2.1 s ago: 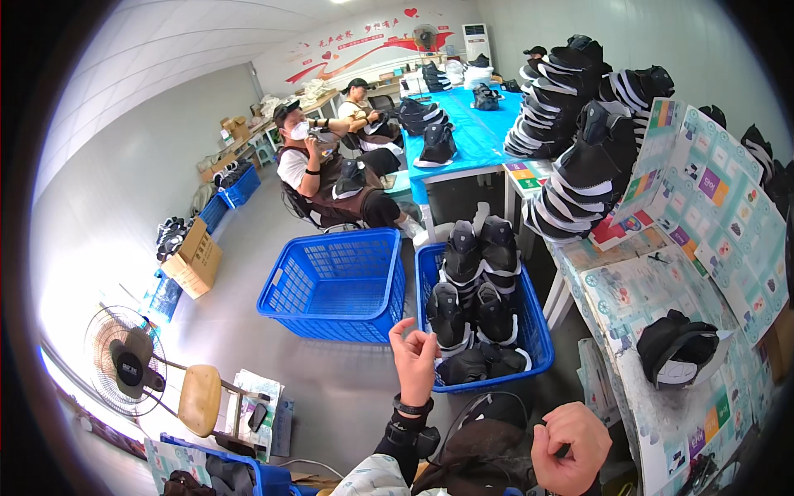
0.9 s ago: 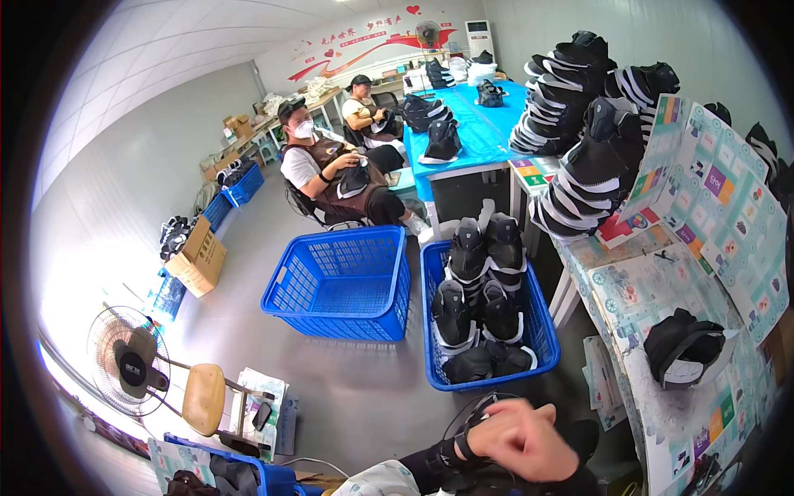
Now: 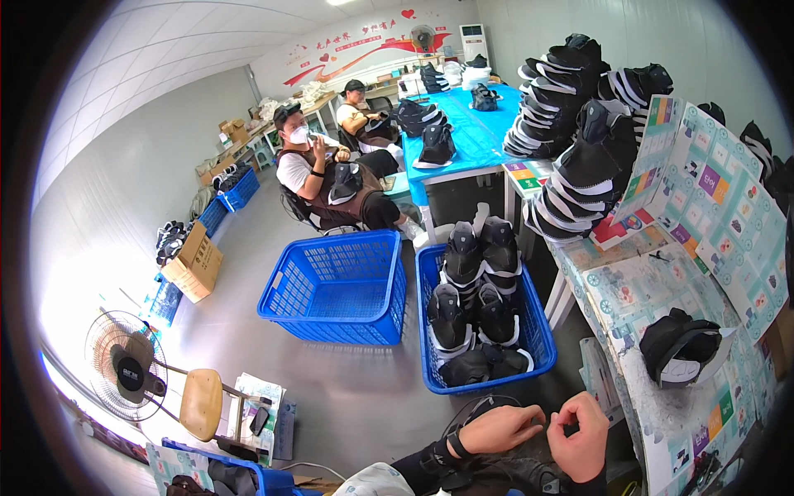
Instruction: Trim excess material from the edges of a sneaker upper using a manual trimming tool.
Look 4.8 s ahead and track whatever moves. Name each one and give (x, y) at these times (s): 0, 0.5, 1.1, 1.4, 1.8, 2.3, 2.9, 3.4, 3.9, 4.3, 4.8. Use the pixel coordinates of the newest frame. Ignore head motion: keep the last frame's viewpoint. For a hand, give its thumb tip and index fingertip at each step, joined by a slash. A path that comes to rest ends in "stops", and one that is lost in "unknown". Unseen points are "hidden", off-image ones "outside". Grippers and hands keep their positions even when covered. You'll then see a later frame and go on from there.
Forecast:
left hand: (539, 425)/(540, 417) (541, 428)/(542, 419) (530, 425)/(528, 411) (529, 421)/(523, 411) (531, 408)/(546, 399) (527, 394)/(526, 358) (527, 399)/(530, 367) (526, 400)/(531, 373) (474, 373)/(502, 345) (484, 373)/(506, 347) (498, 370)/(520, 353)
right hand: (555, 417)/(568, 417) (576, 422)/(589, 424) (575, 412)/(577, 389) (582, 413)/(579, 399) (600, 392)/(636, 347) (539, 430)/(542, 408) (541, 428)/(544, 406) (542, 426)/(546, 407) (509, 388)/(525, 344) (514, 384)/(524, 348) (582, 397)/(587, 377)

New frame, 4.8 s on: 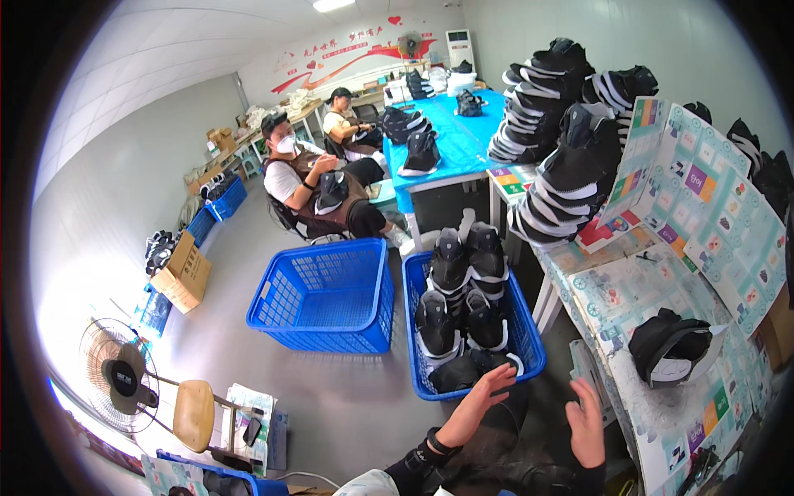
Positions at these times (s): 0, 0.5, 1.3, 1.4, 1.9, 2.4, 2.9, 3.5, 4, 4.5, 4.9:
left hand: (485, 379)/(508, 361) (575, 380)/(585, 363) (559, 432)/(563, 418) (555, 431)/(558, 416) (546, 420)/(549, 407) (547, 408)/(551, 395) (542, 412)/(545, 399) (541, 414)/(544, 403) unknown
right hand: (572, 402)/(575, 382) (691, 467)/(702, 458) (634, 445)/(639, 432) (652, 449)/(660, 438) (674, 458)/(677, 454) stops

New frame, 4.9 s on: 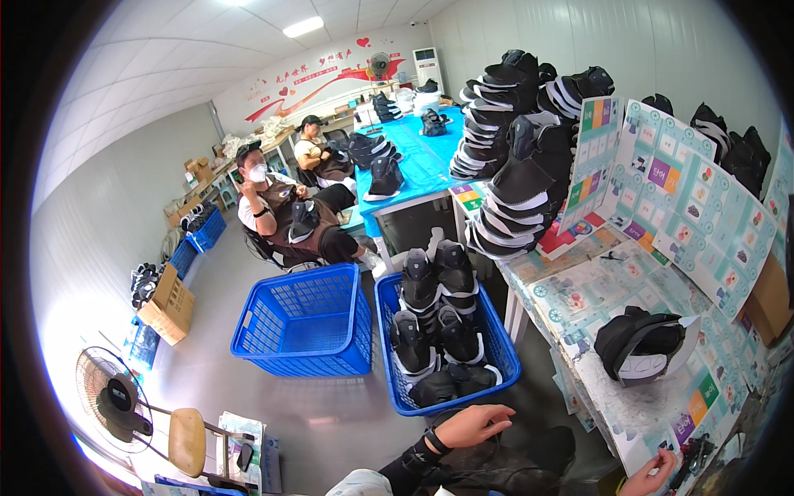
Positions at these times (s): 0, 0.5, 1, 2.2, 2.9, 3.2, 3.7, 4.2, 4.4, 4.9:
left hand: (509, 422)/(513, 410) (507, 422)/(511, 410) (505, 423)/(509, 411) (508, 422)/(530, 391) (497, 427)/(522, 402) stops
right hand: (662, 453)/(662, 450) (662, 454)/(661, 451) (662, 454)/(660, 450) (512, 435)/(527, 418) (502, 437)/(512, 433) (496, 436)/(506, 430) (498, 441)/(508, 431) (499, 441)/(510, 425) (500, 438)/(512, 423) (500, 439)/(507, 436)

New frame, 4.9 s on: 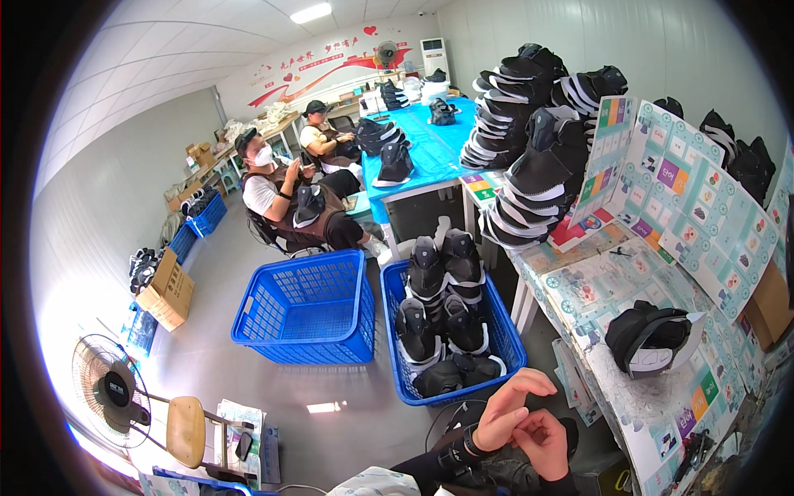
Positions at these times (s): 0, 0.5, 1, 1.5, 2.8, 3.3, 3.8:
left hand: (524, 410)/(544, 391) (524, 409)/(544, 390) (525, 409)/(545, 390) (527, 409)/(543, 391) (528, 391)/(530, 379) (506, 413)/(499, 407) (504, 414)/(498, 407)

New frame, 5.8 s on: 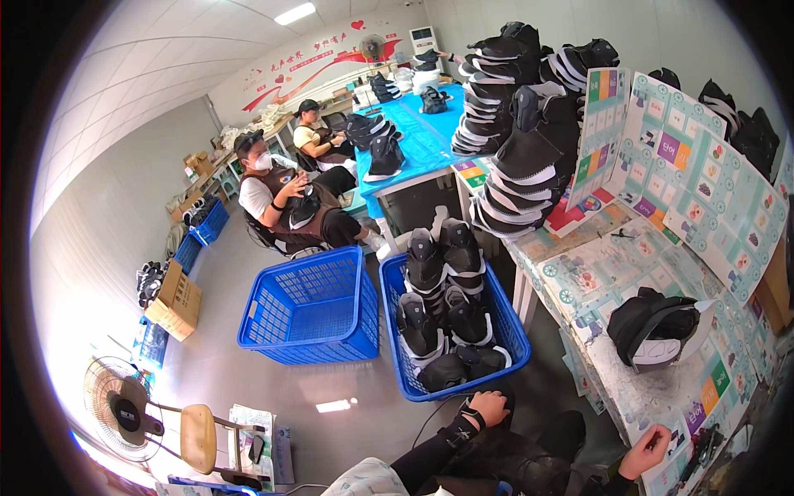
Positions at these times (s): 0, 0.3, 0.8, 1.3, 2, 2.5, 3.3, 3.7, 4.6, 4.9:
left hand: (507, 408)/(501, 402) (507, 408)/(501, 402) (506, 408)/(501, 402) (506, 408)/(502, 400) (509, 402)/(506, 393) (386, 388)/(415, 332) (540, 432)/(523, 449) (535, 443)/(521, 446) (550, 411)/(550, 414) (547, 403)/(541, 411)

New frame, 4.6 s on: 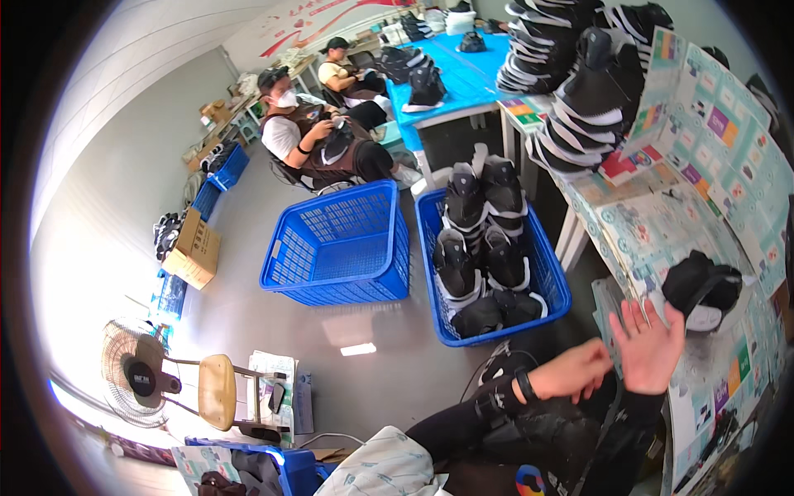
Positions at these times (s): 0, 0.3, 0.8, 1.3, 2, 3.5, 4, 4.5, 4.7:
left hand: (610, 362)/(607, 365) (608, 352)/(599, 361) (606, 358)/(598, 364) (583, 354)/(577, 360) (582, 356)/(577, 362) (569, 353)/(569, 359) (570, 352)/(569, 358) (573, 350)/(576, 353) (575, 345)/(580, 348)
right hand: (669, 302)/(642, 294) (645, 302)/(625, 299) (648, 315)/(631, 303) (618, 372)/(614, 370) (607, 404)/(595, 401) (601, 391)/(597, 394) stops

